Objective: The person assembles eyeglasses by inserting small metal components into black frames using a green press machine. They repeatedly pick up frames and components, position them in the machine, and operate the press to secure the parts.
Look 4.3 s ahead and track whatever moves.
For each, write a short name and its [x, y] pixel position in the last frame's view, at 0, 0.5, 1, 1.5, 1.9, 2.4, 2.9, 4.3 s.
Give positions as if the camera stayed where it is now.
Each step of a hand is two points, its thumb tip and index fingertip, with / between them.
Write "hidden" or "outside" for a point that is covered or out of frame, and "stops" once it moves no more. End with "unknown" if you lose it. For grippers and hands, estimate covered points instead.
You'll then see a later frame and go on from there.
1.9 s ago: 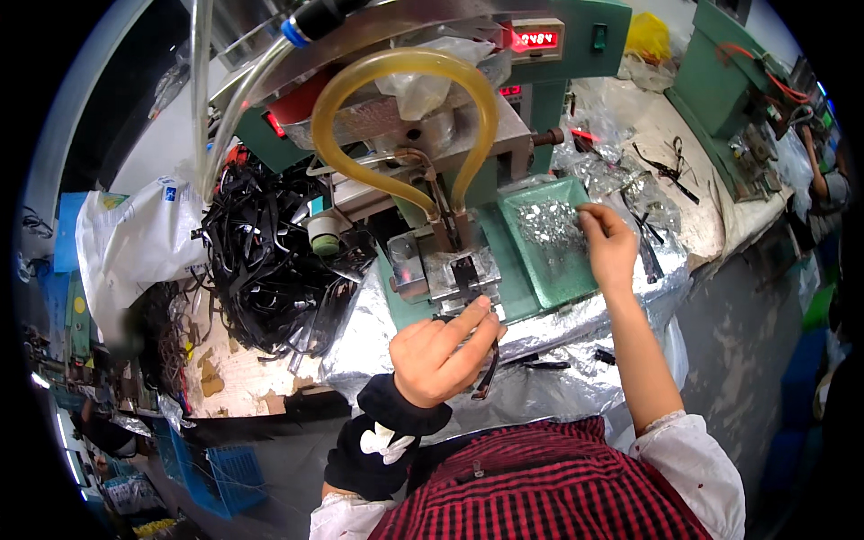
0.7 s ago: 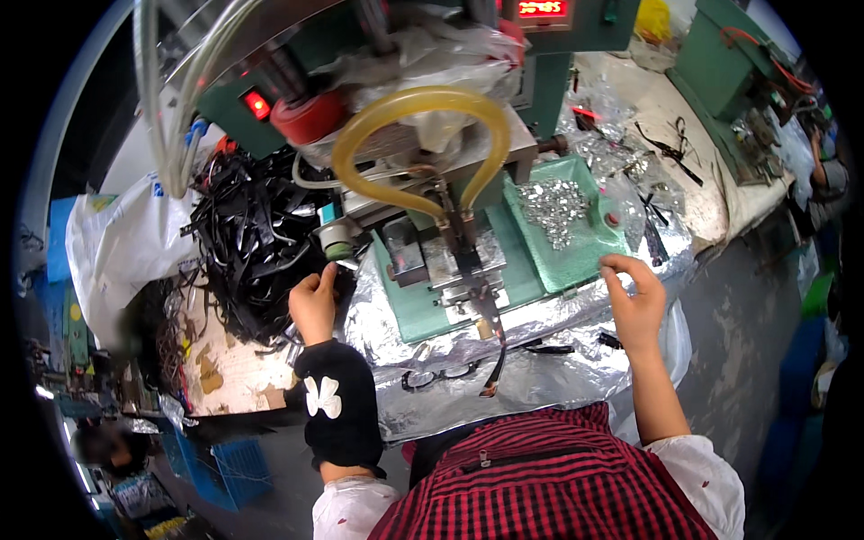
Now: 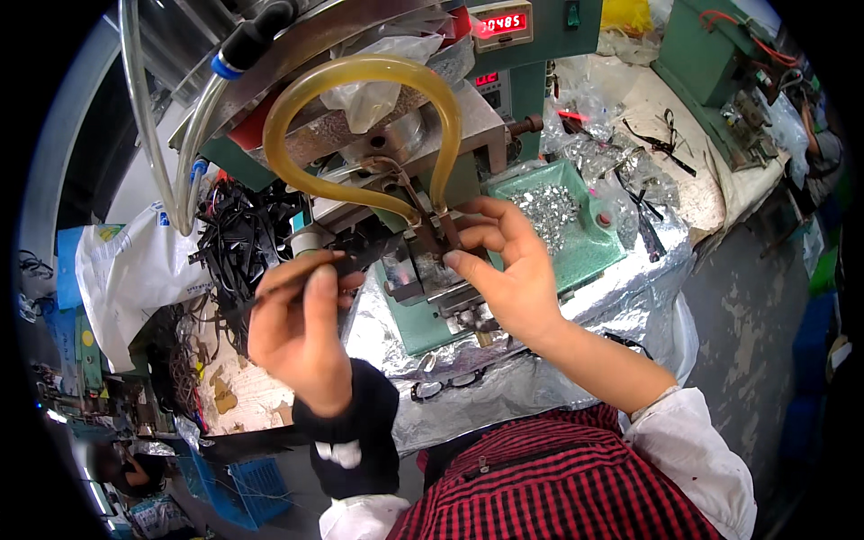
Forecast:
black eyeglass temple arm: [337, 269] [475, 317] [480, 321] [484, 326] [484, 326] [484, 326] hidden hidden
black eyeglass temple arm: hidden hidden hidden hidden hidden [330, 288] [470, 304] [502, 316]
left hand: [320, 293]/[317, 273] [465, 324]/[487, 313] [470, 339]/[484, 319] [332, 259]/[323, 258] [349, 271]/[331, 276] [318, 275]/[324, 266] [478, 301]/[482, 294] [287, 322]/[283, 308]
right hand: [455, 261]/[464, 209] [568, 242]/[558, 227] [568, 258]/[571, 252] [559, 243]/[560, 233] [573, 271]/[570, 259] [461, 255]/[476, 205] [545, 259]/[539, 244] [568, 234]/[564, 222]

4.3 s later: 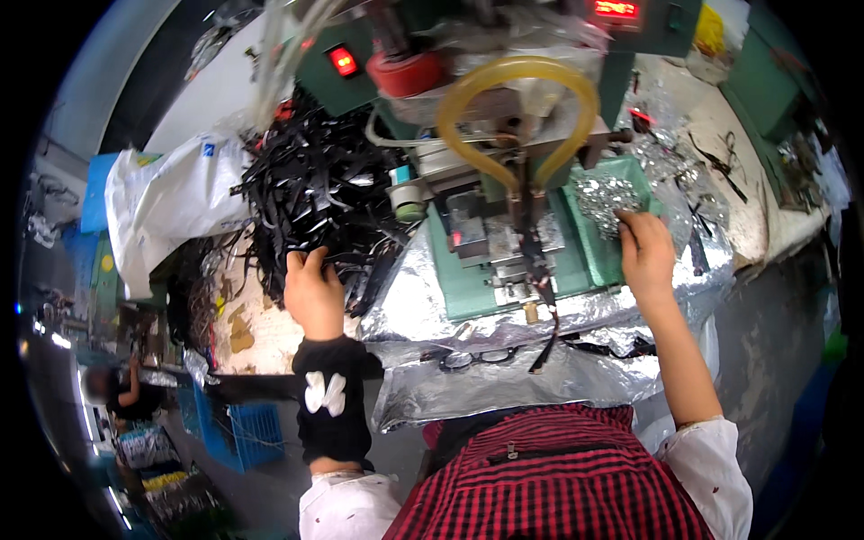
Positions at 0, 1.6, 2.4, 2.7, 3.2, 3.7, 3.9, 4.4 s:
black eyeglass temple arm: hidden hidden hidden hidden hidden [496, 282] [533, 288] [533, 290]
left hand: [325, 267]/[324, 252] [540, 296]/[551, 288] [624, 392]/[639, 378] [605, 387]/[621, 380] [371, 240]/[356, 235] [492, 312]/[504, 302] [540, 290]/[554, 281] [537, 288]/[549, 279]
right hand: [627, 229]/[625, 216] [636, 219]/[641, 198] [631, 238]/[629, 229] [630, 237]/[629, 228] [541, 215]/[555, 178] [562, 264]/[566, 195] [611, 245]/[601, 219] [625, 247]/[628, 240]

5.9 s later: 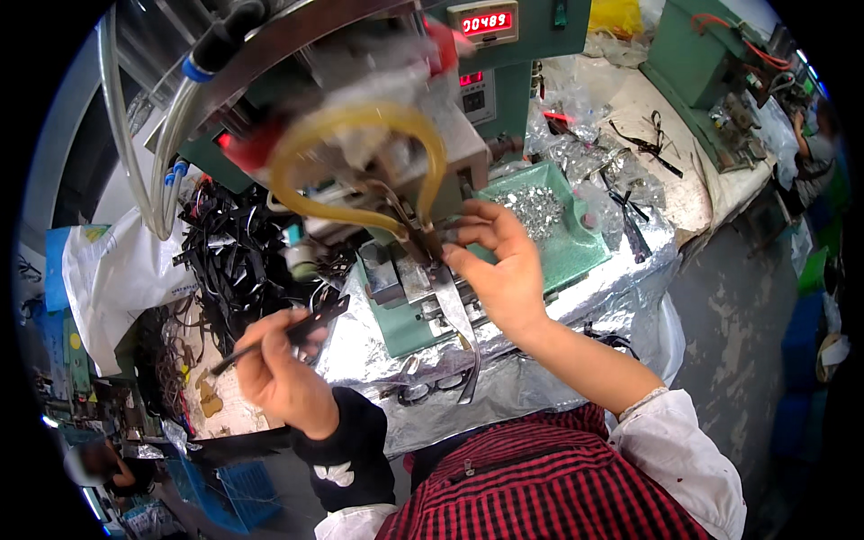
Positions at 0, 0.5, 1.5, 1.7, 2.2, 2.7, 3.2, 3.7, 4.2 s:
black eyeglass temple arm: [290, 332] [459, 316] [467, 322] [467, 322] [467, 322] [467, 322] hidden hidden hidden
black eyeglass temple arm: hidden hidden hidden hidden hidden [272, 290] [455, 320] [475, 318] [469, 324]
left hand: [266, 331]/[282, 321] [466, 317]/[471, 310] [356, 383]/[348, 371] [288, 301]/[279, 298] [301, 268]/[295, 270] [257, 286]/[264, 288] [467, 327]/[474, 320] [456, 359]/[456, 340] [330, 271]/[313, 278]
right hand: [444, 255]/[455, 212] [528, 248]/[518, 229] [557, 244]/[563, 240] [543, 233]/[547, 226] [549, 274]/[546, 263] [437, 259]/[455, 205] [545, 208]/[550, 172] [544, 257]/[547, 251] [556, 250]/[556, 241]

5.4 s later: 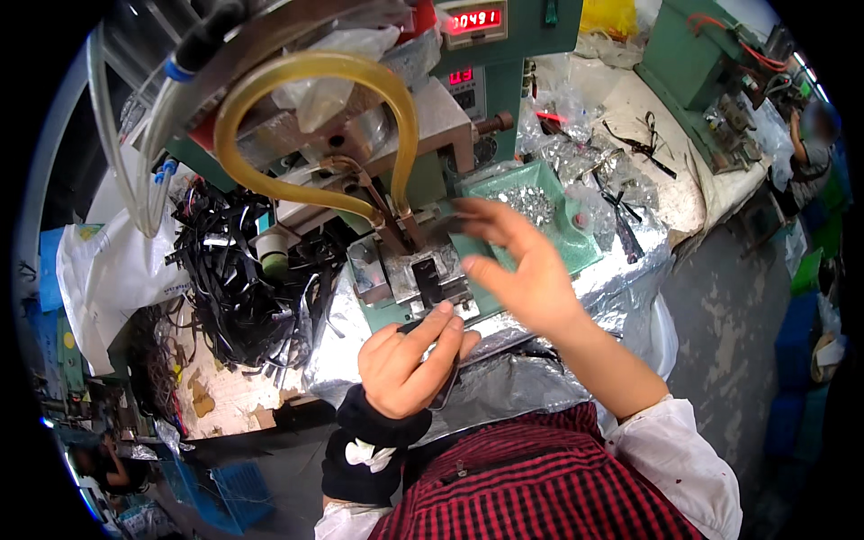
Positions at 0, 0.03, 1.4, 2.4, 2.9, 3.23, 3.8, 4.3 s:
black eyeglass temple arm: [441, 321] [441, 319] [461, 330] hidden hidden hidden hidden hidden
black eyeglass temple arm: hidden hidden [316, 306] [438, 323] [447, 320] [462, 317] [455, 328] [455, 328]
left hand: [462, 341]/[453, 330] [464, 336]/[456, 325] [318, 325]/[311, 302] [446, 338]/[448, 329] [457, 324]/[458, 317] [445, 370]/[447, 353] [309, 294]/[302, 295] [302, 290]/[295, 288]
right hand: [471, 266]/[469, 203] [484, 250]/[484, 194] [582, 265]/[584, 255] [478, 276]/[466, 215] [548, 246]/[548, 233] [539, 246]/[541, 242] [548, 253]/[550, 245] [443, 246]/[449, 213]

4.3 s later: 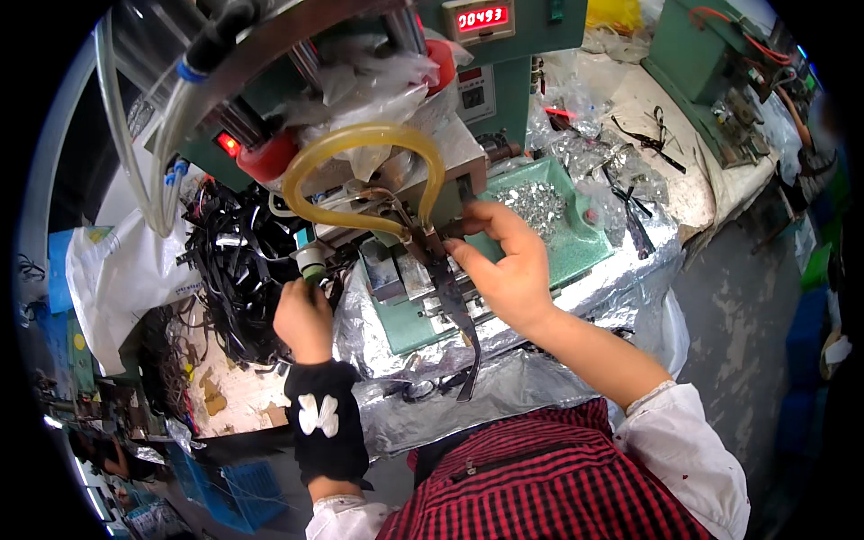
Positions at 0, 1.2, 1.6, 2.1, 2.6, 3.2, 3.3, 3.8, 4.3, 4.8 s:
black eyeglass temple arm: hidden hidden hidden hidden [321, 304] [447, 323] [457, 319] [461, 316] [468, 323] [468, 323]
left hand: [314, 289]/[307, 287] [471, 335]/[471, 329] [289, 388]/[280, 382] [315, 295]/[309, 296] [325, 301]/[321, 294] [470, 341]/[467, 331] [475, 335]/[472, 325] [479, 334]/[475, 326] [313, 298]/[309, 288] [293, 273]/[283, 261]
right hand: [454, 243]/[460, 210] [564, 248]/[567, 239] [560, 242]/[562, 234] [584, 258]/[585, 248] [453, 243]/[455, 213] [447, 285]/[449, 208] [477, 253]/[479, 188] [558, 248]/[561, 238] [559, 232]/[559, 230] [545, 261]/[542, 249]

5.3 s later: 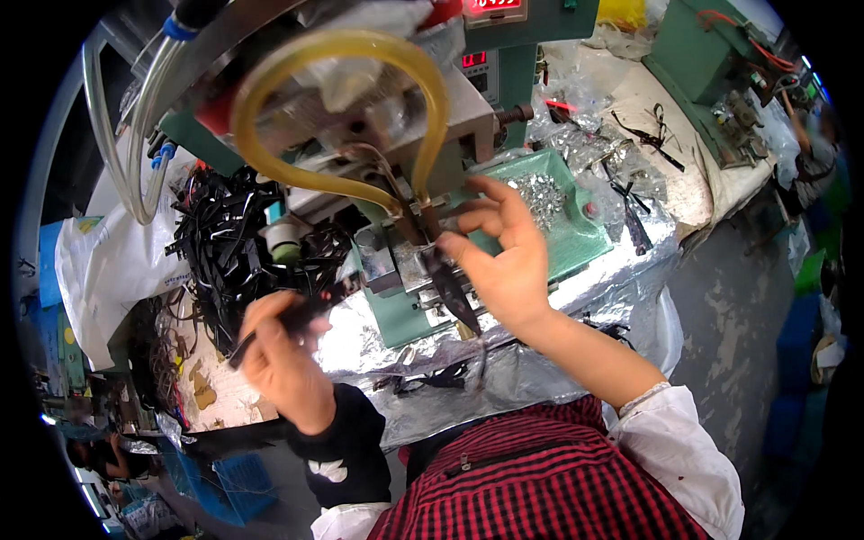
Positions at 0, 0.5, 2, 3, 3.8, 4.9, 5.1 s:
black eyeglass temple arm: [294, 316] [459, 302] [466, 319] hidden hidden hidden hidden
black eyeglass temple arm: hidden hidden [317, 297] [455, 307] [466, 319] [466, 319] hidden
black eyeglass temple arm: hidden hidden hidden hidden hidden [285, 313] [282, 263]
left hand: [265, 323]/[285, 304] [473, 323]/[473, 315] [305, 306]/[306, 292] [472, 333]/[476, 323] [318, 378]/[306, 371] [263, 317]/[273, 305] [255, 280]/[261, 265]
right hand: [445, 242]/[470, 182] [543, 234]/[535, 213] [520, 252]/[517, 240] [550, 232]/[542, 215] [549, 239]/[550, 232] [445, 239]/[457, 196] [439, 267]/[450, 201]

